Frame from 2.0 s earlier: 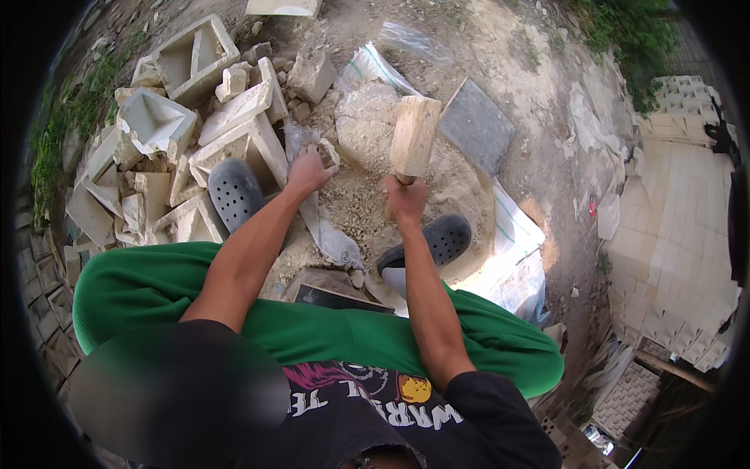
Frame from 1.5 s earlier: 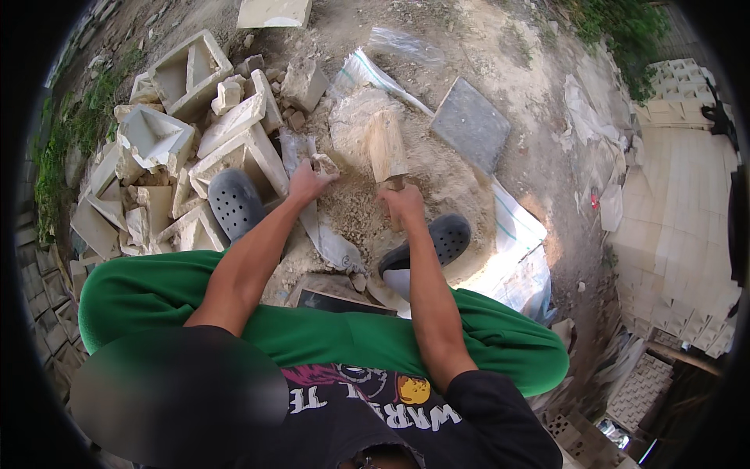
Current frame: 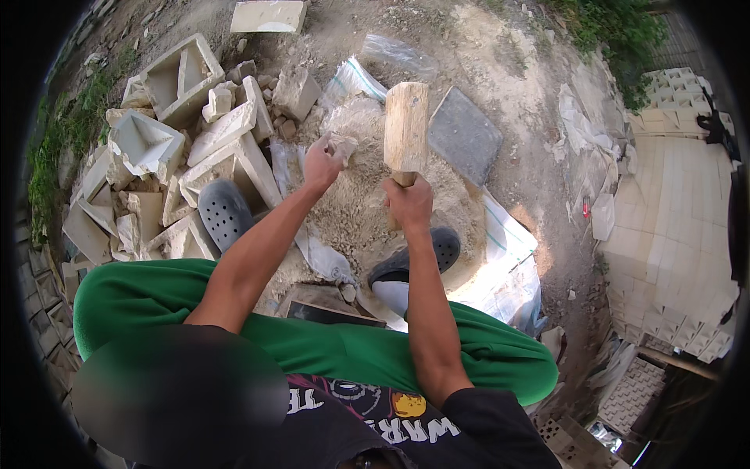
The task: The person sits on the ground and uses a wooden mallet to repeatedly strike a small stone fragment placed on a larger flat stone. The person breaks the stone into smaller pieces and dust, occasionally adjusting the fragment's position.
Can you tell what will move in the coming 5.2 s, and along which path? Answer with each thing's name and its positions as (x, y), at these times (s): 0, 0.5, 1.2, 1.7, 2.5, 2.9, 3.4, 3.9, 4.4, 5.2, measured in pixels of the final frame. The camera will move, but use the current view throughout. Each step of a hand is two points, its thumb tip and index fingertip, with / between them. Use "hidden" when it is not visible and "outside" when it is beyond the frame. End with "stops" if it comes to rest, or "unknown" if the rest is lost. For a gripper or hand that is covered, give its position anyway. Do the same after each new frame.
wooden mallet: (405, 135) (381, 148) (392, 125) (377, 135) (383, 136) (394, 117) (380, 121) (377, 130) (368, 140) (415, 129)
right hand: (387, 182)/(392, 187) (369, 189)/(374, 191) (375, 168)/(378, 173) (367, 178)/(374, 179) (353, 175)/(362, 173) (367, 160)/(374, 161) (361, 167)/(369, 170) (362, 175)/(371, 176) (358, 185)/(364, 187) (367, 169)/(374, 165)

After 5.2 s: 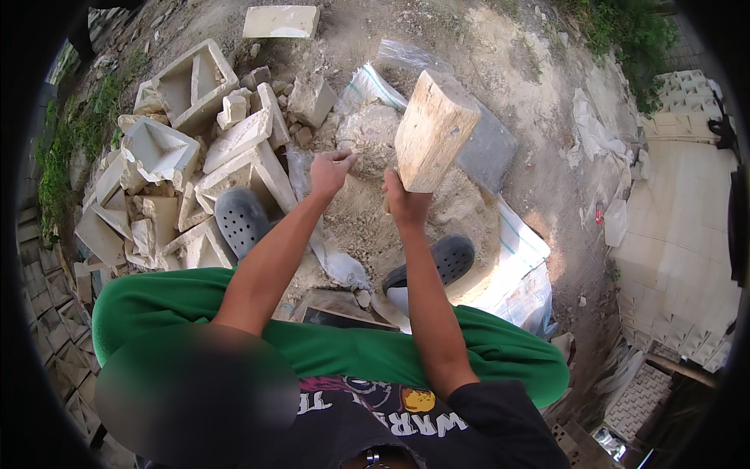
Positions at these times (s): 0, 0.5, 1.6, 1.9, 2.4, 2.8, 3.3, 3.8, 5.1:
wooden mallet: (431, 137) (404, 126) (394, 151) (400, 156) (447, 165) (482, 169) (556, 194) (610, 269) (616, 261)
small pale stone fragment: (357, 161) (347, 151) (321, 174) stops
left hand: (355, 157)/(347, 154) (353, 162)/(343, 152) (322, 173)/(310, 167) (326, 174)/(315, 166) (380, 159)/(365, 135) (381, 145)/(363, 123) (400, 170)/(395, 143) (425, 198)/(419, 163) (480, 151)/(468, 137)
right hand: (383, 178)/(390, 173) (383, 174)/(388, 181) (380, 198)/(382, 204) (383, 196)/(385, 199) (418, 204)/(419, 208) (446, 203)/(444, 205) (518, 229)/(517, 234) (577, 305)/(578, 309) (566, 305)/(580, 297)

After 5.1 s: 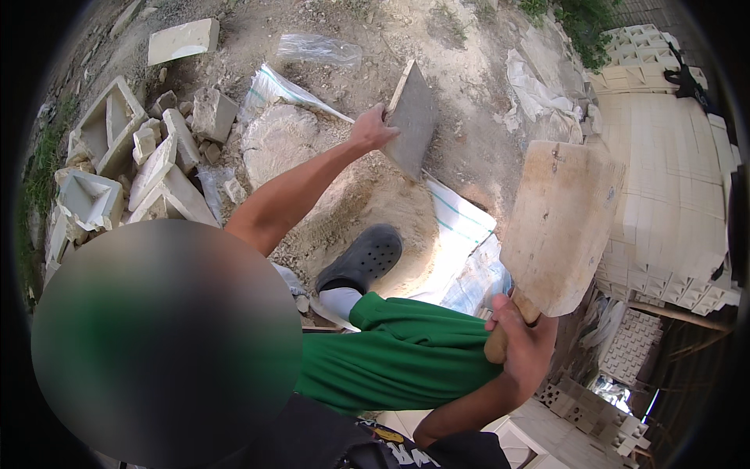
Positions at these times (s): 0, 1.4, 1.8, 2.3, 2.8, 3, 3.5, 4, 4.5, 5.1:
wooden mallet: (558, 237) (467, 204) (447, 211) (334, 147) (319, 154) (331, 134) (320, 126) (318, 133) (309, 126) (333, 130)
small pale stone fragment: (234, 190) hidden (237, 175) (279, 152) (280, 163) (276, 155) stops
flat gray square slab: (411, 120) (276, 144) stops
left hand: (395, 131)/(382, 119) (247, 204)/(231, 183) (238, 191)/(233, 161) (276, 156)/(267, 145) (277, 168)/(275, 158) (274, 161)/(270, 153) stops
right hand: (496, 297)/(518, 282) (432, 286)/(456, 280) (425, 292)/(450, 276) (315, 207)/(327, 208) (305, 203)/(315, 201) (298, 186)/(305, 179) (296, 179)/(307, 174) (299, 186)/(307, 182) (292, 178)/(301, 176) (308, 175)/(317, 176)

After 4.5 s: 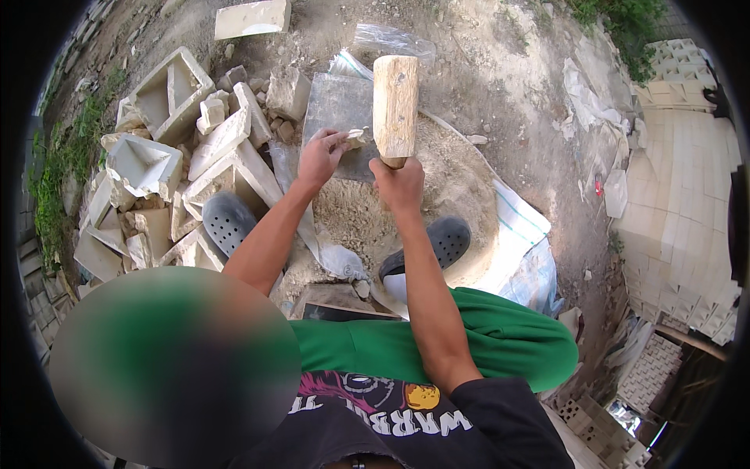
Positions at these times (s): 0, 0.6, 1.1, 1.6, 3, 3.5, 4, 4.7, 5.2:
wooden mallet: (395, 115) (416, 121) (379, 148) (368, 154) (382, 159) (370, 155) (400, 146) (388, 158) (370, 165)
small pale stone fragment: (355, 138) (352, 141) (342, 141) (341, 150) (343, 146) (341, 146) (337, 144) (334, 141) (331, 144)
left hand: (347, 147)/(346, 136) (345, 146)/(344, 136) (337, 149)/(334, 140) (341, 160)/(336, 148) (343, 157)/(337, 150) (343, 158)/(335, 149) (341, 155)/(323, 142) (340, 150)/(319, 145) (337, 154)/(318, 149)
right hand: (375, 163)/(382, 162) (390, 162)/(396, 164) (366, 188)/(372, 189) (358, 193)/(371, 189) (368, 196)/(377, 196) (364, 195)/(373, 195) (379, 187)/(384, 191) (373, 198)/(379, 202) (359, 202)/(369, 200)

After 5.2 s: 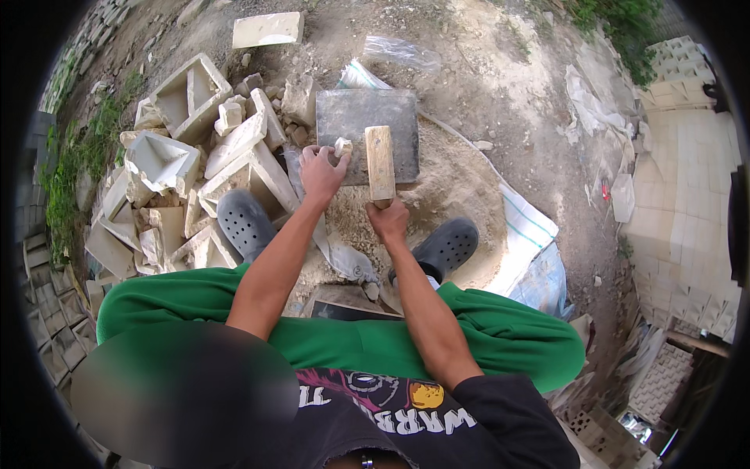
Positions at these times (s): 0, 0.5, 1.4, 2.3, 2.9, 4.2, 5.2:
wooden mallet: (380, 168) (401, 150) (416, 135) (417, 122) (378, 141) (399, 120) (382, 151)
small pale stone fragment: (342, 148) (363, 145) (362, 146) stops
left hand: (348, 157)/(330, 153) (362, 153)/(357, 140) (357, 155)/(353, 140) stops
right hand: (369, 203)/(379, 202) (388, 190)/(395, 191) (390, 173)/(392, 176) (389, 160)/(393, 159) (375, 176)/(383, 172) (376, 157)/(388, 151) (376, 185)/(381, 188)

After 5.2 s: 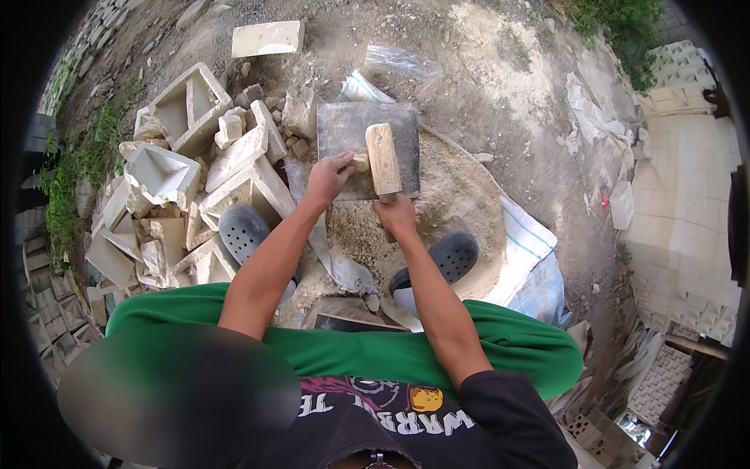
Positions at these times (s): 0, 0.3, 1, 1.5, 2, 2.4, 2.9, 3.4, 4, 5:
wooden mallet: (383, 164) (406, 143) (383, 164) (383, 170) (394, 164) (392, 163) (393, 164) (393, 166) (406, 139) (395, 143)
left hand: (354, 169)/(352, 153) (352, 170)/(350, 153) (352, 169)/(350, 152) (353, 169)/(350, 153) (352, 174)/(342, 156) (358, 168)/(350, 142) (359, 160)/(349, 156) (339, 167)/(329, 153) (348, 170)/(349, 157) (345, 172)/(347, 157)
right hand: (378, 199)/(382, 201) (382, 183)/(385, 188) (384, 203)/(390, 207) (374, 210)/(379, 214) (379, 203)/(380, 207) (377, 202)/(378, 207) (377, 205)/(379, 207) (378, 205)/(379, 209) (383, 180)/(387, 176) (377, 185)/(380, 184)

